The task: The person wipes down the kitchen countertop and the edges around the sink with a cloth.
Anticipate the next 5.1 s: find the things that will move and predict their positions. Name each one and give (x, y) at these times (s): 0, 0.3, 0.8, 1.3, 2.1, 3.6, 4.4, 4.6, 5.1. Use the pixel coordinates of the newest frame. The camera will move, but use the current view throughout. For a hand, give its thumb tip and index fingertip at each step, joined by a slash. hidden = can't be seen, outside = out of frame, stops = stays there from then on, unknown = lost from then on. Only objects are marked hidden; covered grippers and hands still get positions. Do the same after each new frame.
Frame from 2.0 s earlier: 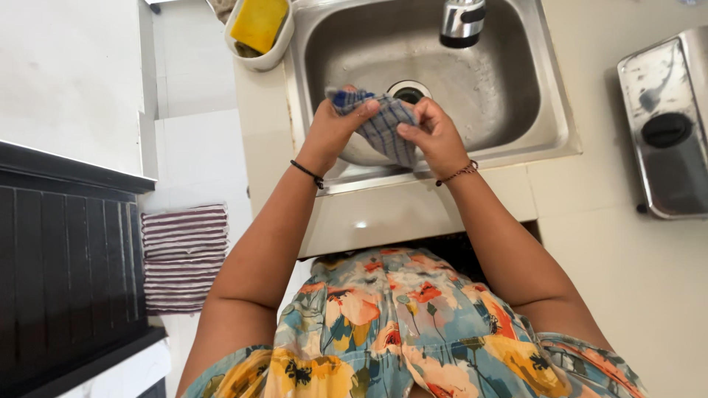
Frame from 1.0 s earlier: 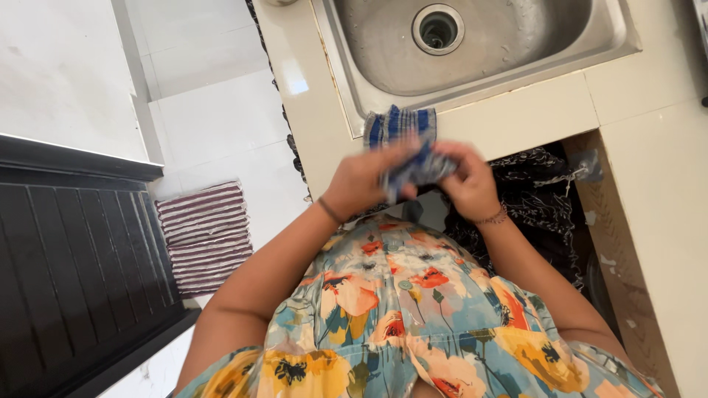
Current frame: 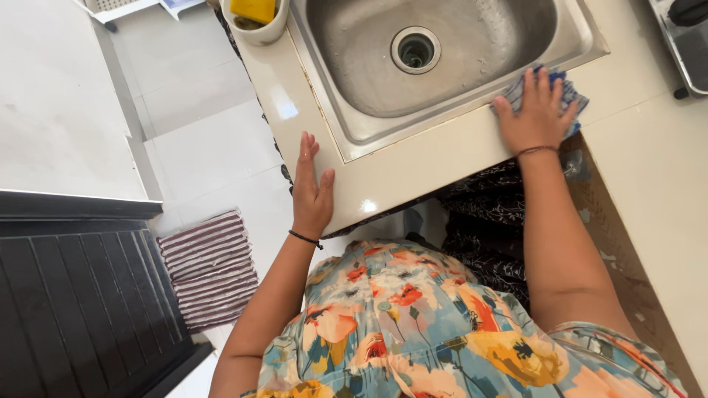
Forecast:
blue and grey checkered cloth: (544, 99) (363, 166) (414, 128) (330, 161) (472, 104) outside (640, 83) (461, 136) (602, 104)
left hand: (331, 169)/(303, 134) (325, 163)/(300, 132) (312, 170)/(294, 136) (261, 216)/(241, 185) (294, 217)/(273, 179) (429, 152)/(412, 132) (420, 143)/(409, 106) (426, 143)/(413, 99) (424, 139)/(411, 102)
right hand: (492, 101)/(525, 70) (343, 209)/(338, 163) (380, 163)/(387, 118) (318, 203)/(299, 167) (431, 121)/(451, 84) (526, 19)/outside (583, 88)/(624, 54) (426, 171)/(438, 126) (561, 92)/(596, 72)

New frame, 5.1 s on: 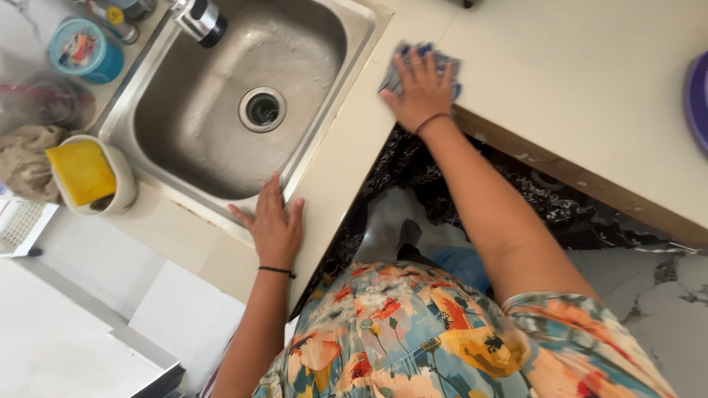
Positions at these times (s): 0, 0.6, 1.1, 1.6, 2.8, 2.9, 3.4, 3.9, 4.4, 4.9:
blue and grey checkered cloth: (423, 75) (668, 164) (578, 76) outside outside outside outside (593, 32) outside outside
left hand: (300, 196)/(274, 174) (301, 191)/(276, 167) (417, 135)/(403, 90) (454, 78)/(448, 39) (458, 70)/(453, 47) (458, 69)/(453, 47) (458, 67)/(453, 48) (455, 68)/(450, 48) (454, 68)/(448, 57) (454, 62)/(448, 51)
right hand: (384, 88)/(402, 55) (626, 149)/(663, 135) (530, 95)/(550, 58) outside outside outside outside (550, 55)/(580, 21) (663, 174)/(698, 158) outside

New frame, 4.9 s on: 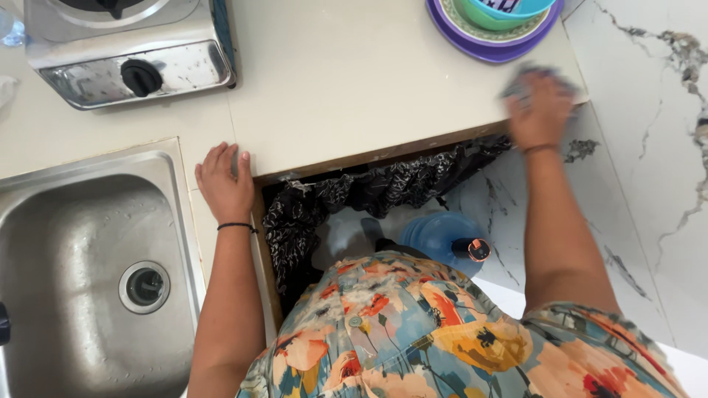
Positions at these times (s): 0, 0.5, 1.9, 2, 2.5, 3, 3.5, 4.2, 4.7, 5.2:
blue and grey checkered cloth: (540, 91) (431, 128) (515, 129) (483, 135) (441, 156) (347, 176) (501, 140) (572, 88) (572, 96) (400, 59)
left hand: (245, 155)/(236, 149) (248, 155)/(237, 148) (256, 156)/(238, 144) (255, 156)/(239, 145) (255, 159)/(240, 148) (252, 163)/(237, 150) (255, 164)/(241, 153) (254, 161)/(240, 151) (256, 162)/(242, 152) (253, 168)/(240, 157)
right hand: (509, 98)/(526, 74) (402, 149)/(412, 116) (519, 117)/(508, 127) (497, 126)/(486, 132) (484, 138)/(444, 127) (389, 153)/(347, 147) (486, 134)/(519, 117) (524, 87)/(548, 66) (519, 98)/(545, 73) (374, 96)/(368, 56)

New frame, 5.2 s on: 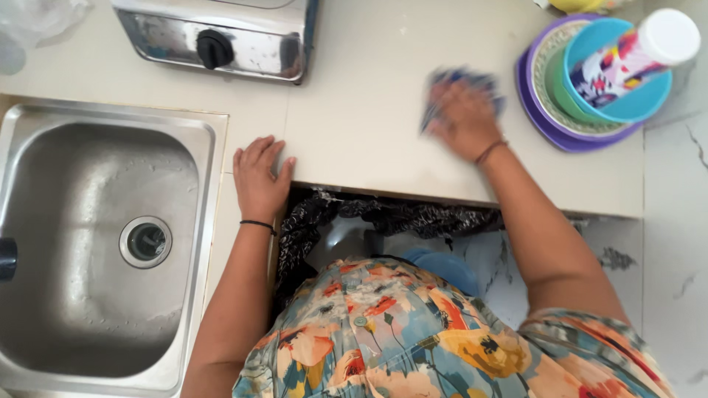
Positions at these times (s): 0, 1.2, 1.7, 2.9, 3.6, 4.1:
blue and grey checkered cloth: (462, 97) (352, 110) (229, 163) outside outside (207, 307)
left hand: (291, 159)/(281, 145) (373, 144)/(357, 102) (272, 167)/(234, 159) (175, 387)/(132, 374) outside outside
right hand: (426, 123)/(432, 84) (386, 131)/(367, 107) (396, 153)/(377, 138) (309, 257)/(290, 238) outside (224, 340)/(185, 315)

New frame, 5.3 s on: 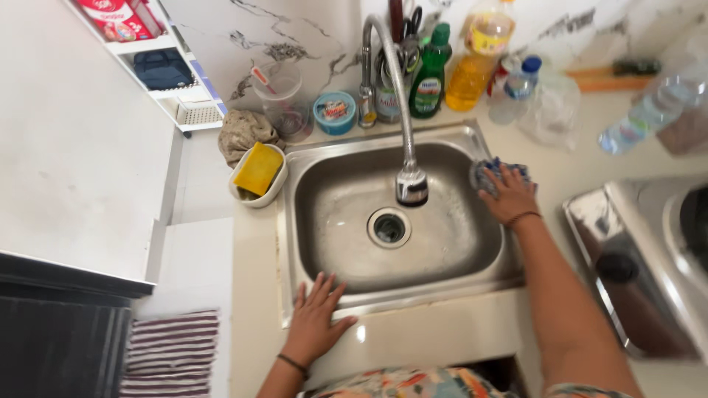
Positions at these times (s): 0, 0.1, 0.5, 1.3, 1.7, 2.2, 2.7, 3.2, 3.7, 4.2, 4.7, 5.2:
blue and grey checkered cloth: (500, 177) (503, 201) (376, 290) (372, 293) (454, 264) (464, 150) (458, 156) (490, 238) (241, 285) (269, 256) (269, 261) (323, 272)
left hand: (355, 319)/(341, 284) (349, 315)/(336, 280) (325, 296)/(318, 269) (318, 298)/(308, 268) (327, 297)/(317, 268) (334, 301)/(322, 272) (316, 299)/(306, 277) (228, 269)/(221, 241) (210, 289)/(201, 251) (232, 305)/(218, 263) (231, 311)/(224, 267) (229, 301)/(220, 264)
right hand: (480, 194)/(488, 170) (485, 216)/(493, 192) (358, 318)/(360, 286) (350, 321)/(358, 282) (424, 286)/(442, 258) (440, 169)/(450, 144) (442, 173)/(450, 149) (458, 249)/(485, 230) (228, 325)/(222, 288) (250, 277)/(258, 246) (246, 288)/(254, 251) (306, 306)/(307, 270)

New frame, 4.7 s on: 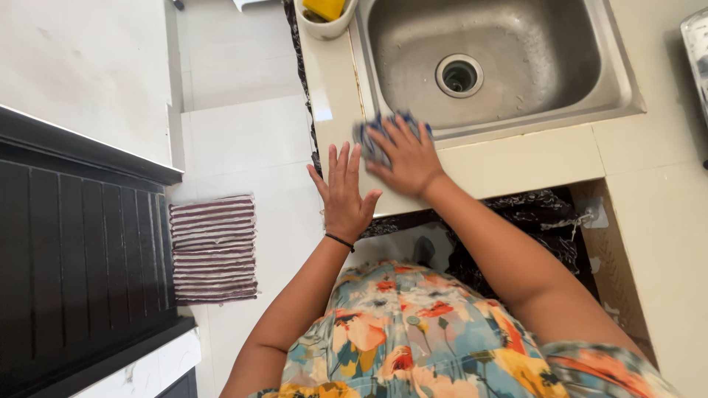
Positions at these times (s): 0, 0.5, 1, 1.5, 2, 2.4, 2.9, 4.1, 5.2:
blue and grey checkered cloth: (389, 138) (446, 144) (557, 120) outside outside outside outside outside (563, 121)
left hand: (381, 189)/(355, 147) (376, 181)/(349, 144) (380, 172)/(359, 152) (397, 184)/(367, 166) (396, 183)/(368, 161) (391, 182)/(365, 161) (414, 164)/(384, 144) (444, 136)/(417, 113) (450, 116)/(427, 94)
right hand: (370, 168)/(369, 129) (430, 180)/(428, 144) (544, 150)/(547, 114) outside outside (396, 20)/outside outside outside (544, 125)/(552, 108)

